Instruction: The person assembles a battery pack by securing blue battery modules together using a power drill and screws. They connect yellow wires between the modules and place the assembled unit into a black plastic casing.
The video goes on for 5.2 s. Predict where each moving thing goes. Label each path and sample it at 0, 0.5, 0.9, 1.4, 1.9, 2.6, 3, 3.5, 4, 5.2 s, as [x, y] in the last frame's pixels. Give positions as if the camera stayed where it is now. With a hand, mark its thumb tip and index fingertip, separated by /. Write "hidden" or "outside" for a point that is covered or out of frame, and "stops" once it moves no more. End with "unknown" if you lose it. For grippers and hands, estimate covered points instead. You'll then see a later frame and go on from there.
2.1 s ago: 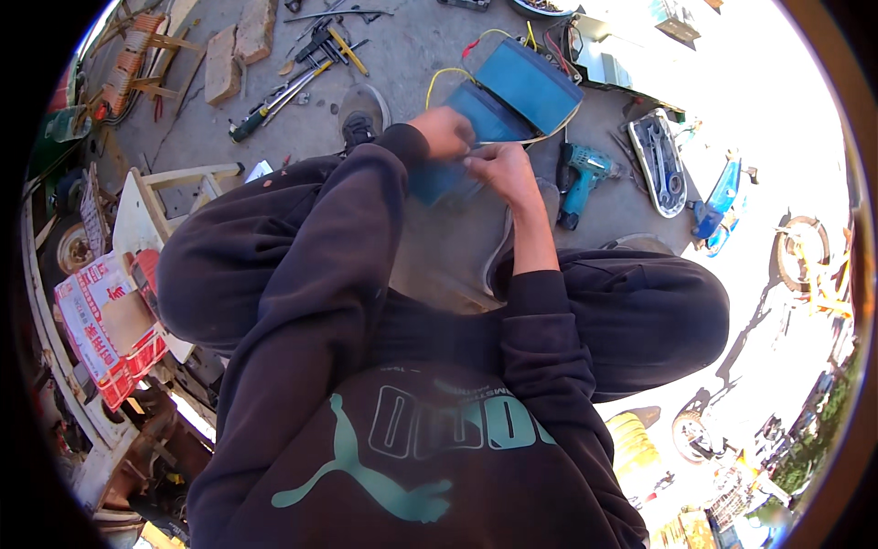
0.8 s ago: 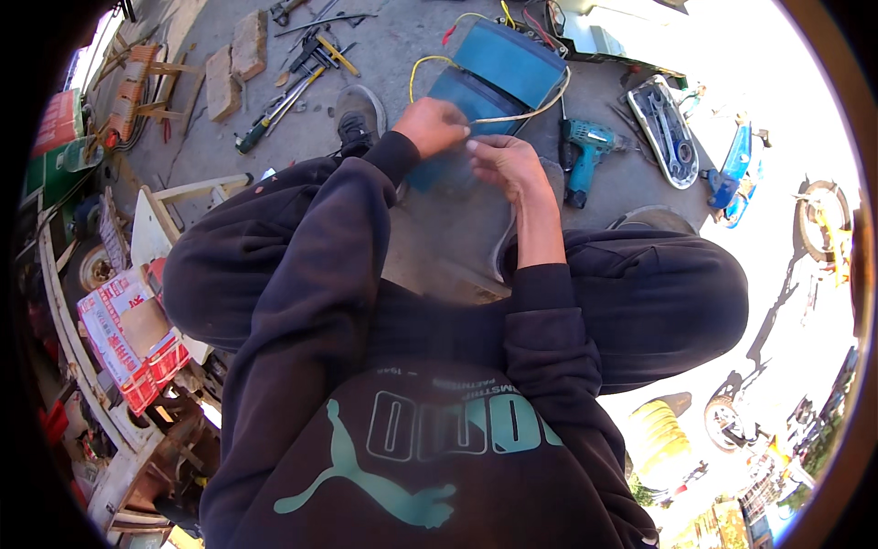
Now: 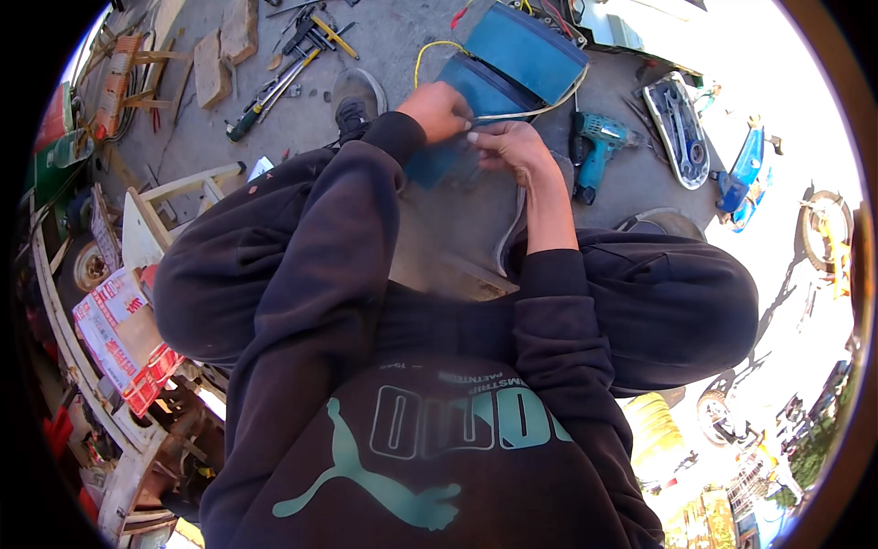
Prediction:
right hand: [468, 138]/[471, 137] [471, 137]/[472, 135] [473, 136]/[476, 144] [475, 138]/[479, 142] [470, 139]/[473, 136] [468, 135]/[473, 136] [469, 136]/[479, 140] [476, 133]/[480, 135] [473, 133]/[480, 138] [499, 137]/[512, 140]

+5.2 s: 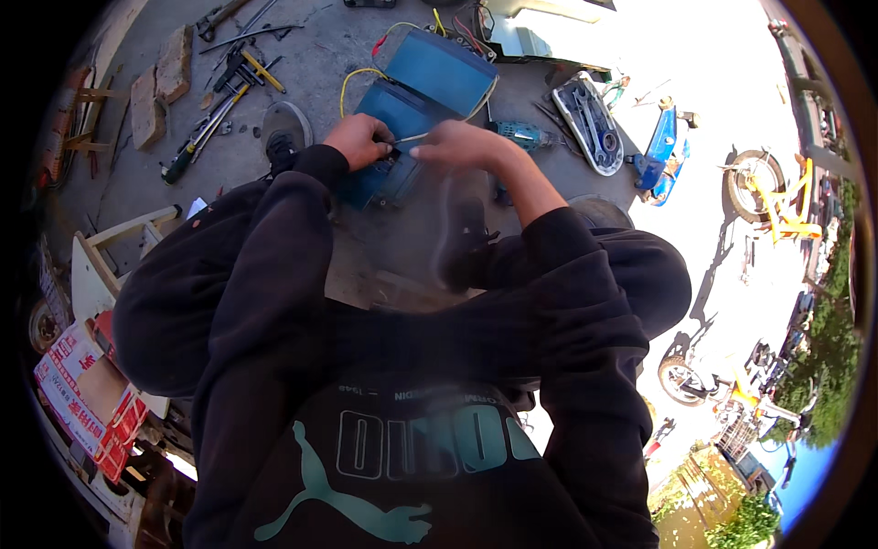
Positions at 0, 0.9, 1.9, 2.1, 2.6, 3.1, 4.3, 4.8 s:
black-handled screwdriver: [490, 117] [481, 131] [445, 92] [446, 92] [448, 97] [447, 95] [430, 96] [427, 93]
left hand: [384, 152]/[385, 143] [395, 174]/[379, 149] [401, 165]/[383, 148] [400, 166]/[386, 154] [396, 170]/[386, 162] [395, 167]/[385, 162] stops
right hand: [415, 155]/[427, 158] [480, 168]/[482, 151] [484, 83]/[474, 89] [483, 82]/[473, 88] [484, 83]/[472, 86] [479, 83]/[468, 85] [449, 82]/[476, 80] [450, 85]/[471, 77]

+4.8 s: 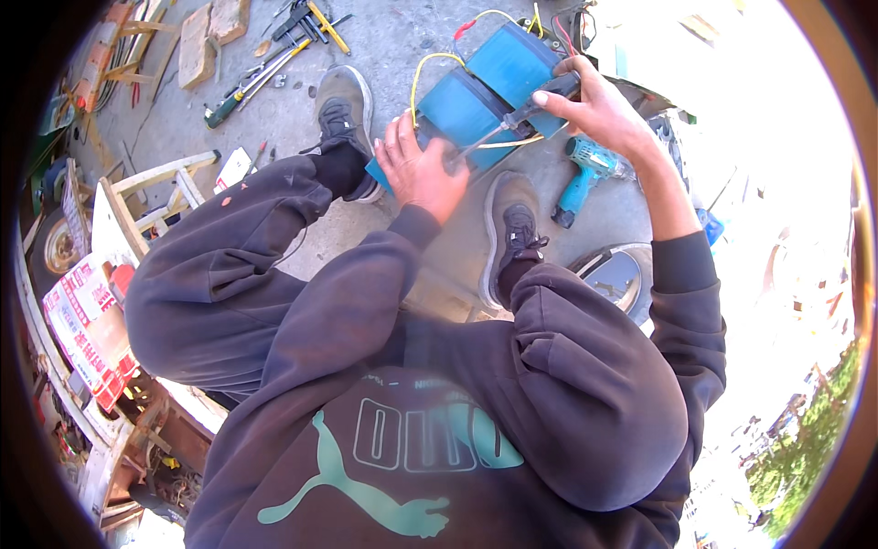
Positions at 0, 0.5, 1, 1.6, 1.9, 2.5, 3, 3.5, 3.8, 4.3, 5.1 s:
right hand: [543, 95]/[565, 90] [545, 98]/[563, 88] [539, 98]/[570, 92] [540, 108]/[564, 87] [547, 107]/[563, 107] [533, 98]/[550, 86] [541, 97]/[548, 77] [538, 96]/[549, 86] [535, 103]/[547, 94] [532, 124]/[546, 83] [532, 130]/[547, 99]

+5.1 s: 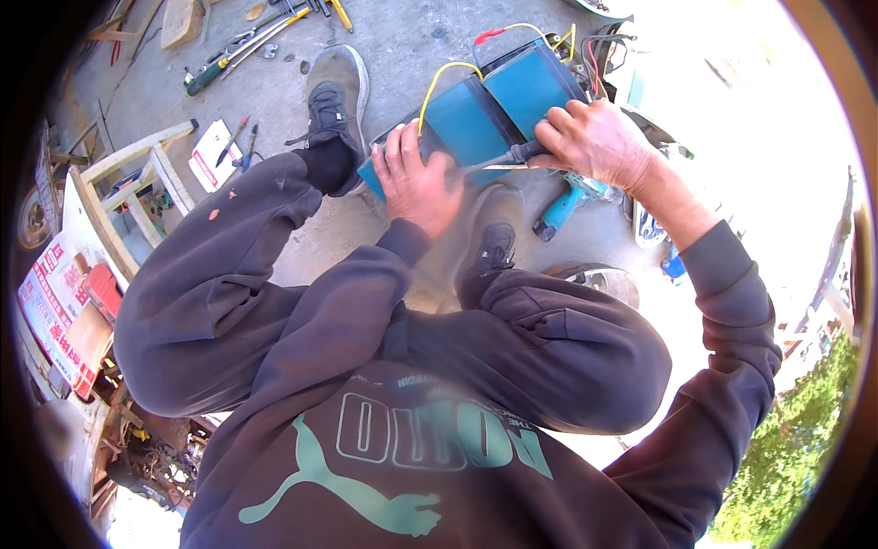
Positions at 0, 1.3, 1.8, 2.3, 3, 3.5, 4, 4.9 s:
black-handled screwdriver: [525, 152] [524, 161] [522, 161] hidden [577, 211] stops
blue battery module: [403, 169] [403, 169] [403, 169] [403, 169] [402, 150] [416, 160] [409, 162] [426, 161]
left hand: [460, 177]/[441, 168] [457, 177]/[440, 171] [456, 180]/[440, 173] [457, 163]/[434, 145] [363, 109]/[358, 125] [387, 131]/[426, 146] [387, 146]/[417, 147] [403, 173]/[418, 166]
right hand: [537, 163]/[561, 135] [533, 170]/[551, 152] [527, 173]/[548, 153] unknown

